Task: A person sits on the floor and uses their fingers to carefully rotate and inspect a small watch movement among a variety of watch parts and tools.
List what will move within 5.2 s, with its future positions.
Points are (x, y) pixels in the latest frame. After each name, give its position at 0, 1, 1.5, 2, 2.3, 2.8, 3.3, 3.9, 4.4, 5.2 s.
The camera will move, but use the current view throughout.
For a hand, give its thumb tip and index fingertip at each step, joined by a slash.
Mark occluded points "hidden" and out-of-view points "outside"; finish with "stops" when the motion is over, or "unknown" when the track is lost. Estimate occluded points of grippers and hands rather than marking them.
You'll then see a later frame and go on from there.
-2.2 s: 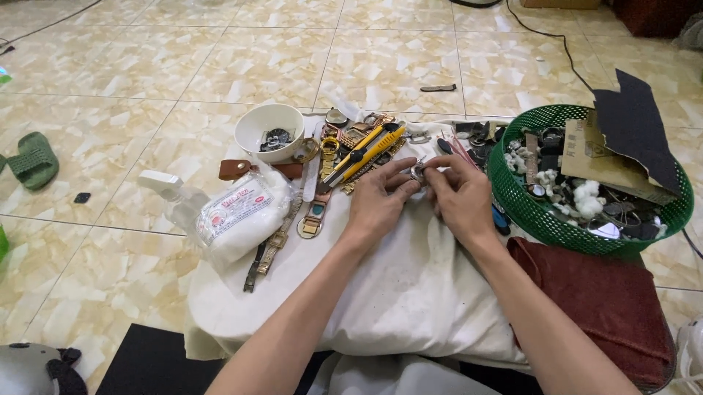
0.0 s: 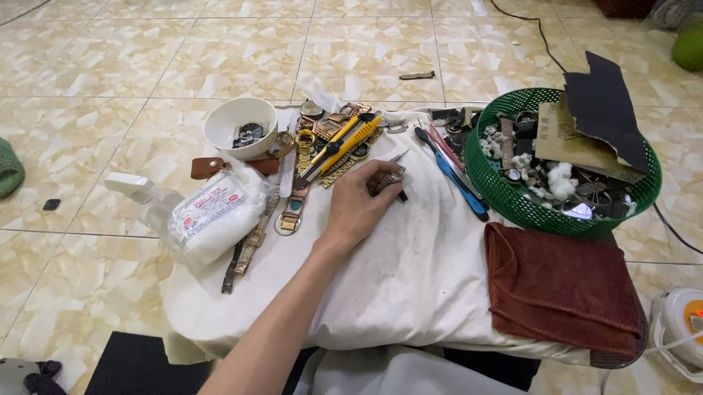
silver metal-band wristwatch: (388, 179) (387, 179) (388, 180) (389, 179) (384, 176) (387, 175) (381, 168) (383, 169) (381, 161) (391, 165)
left hand: (400, 190)/(399, 172) (399, 189)/(399, 170) (400, 191)/(401, 172) (402, 189)/(402, 171) (396, 187)/(396, 169) (390, 182)/(391, 165) (384, 176)/(384, 158) (386, 172)/(387, 157) (384, 176)/(378, 143) (392, 178)/(390, 150)

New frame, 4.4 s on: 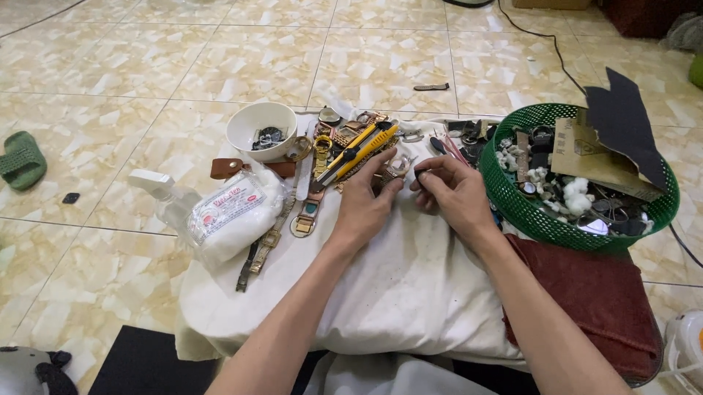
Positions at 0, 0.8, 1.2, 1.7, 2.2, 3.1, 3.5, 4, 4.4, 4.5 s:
silver metal-band wristwatch: (397, 168) (405, 171) (408, 170) (410, 172) (409, 171) stops
left hand: (399, 182)/(394, 150) (406, 185)/(406, 157) (408, 184)/(407, 158) (412, 192)/(410, 161) (414, 190)/(407, 160) (415, 187)/(406, 158) (413, 185)/(407, 160) (410, 187)/(403, 156) (412, 184)/(401, 155) (412, 185)/(399, 152)

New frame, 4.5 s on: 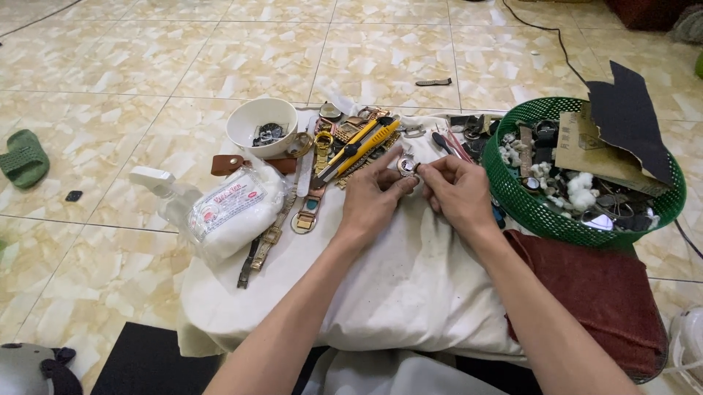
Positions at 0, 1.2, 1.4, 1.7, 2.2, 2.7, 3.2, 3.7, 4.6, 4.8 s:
silver metal-band wristwatch: (406, 166) (407, 169) (407, 170) (408, 169) (408, 169) (409, 171) (410, 173) (410, 172) (408, 181) (408, 180)
left hand: (413, 184)/(400, 151) (412, 189)/(404, 157) (412, 189)/(403, 156) (412, 188)/(404, 157) (406, 191)/(406, 157) (406, 190)/(405, 157) (407, 193)/(408, 160) (406, 193)/(407, 160) (417, 191)/(419, 159) (412, 189)/(411, 158)

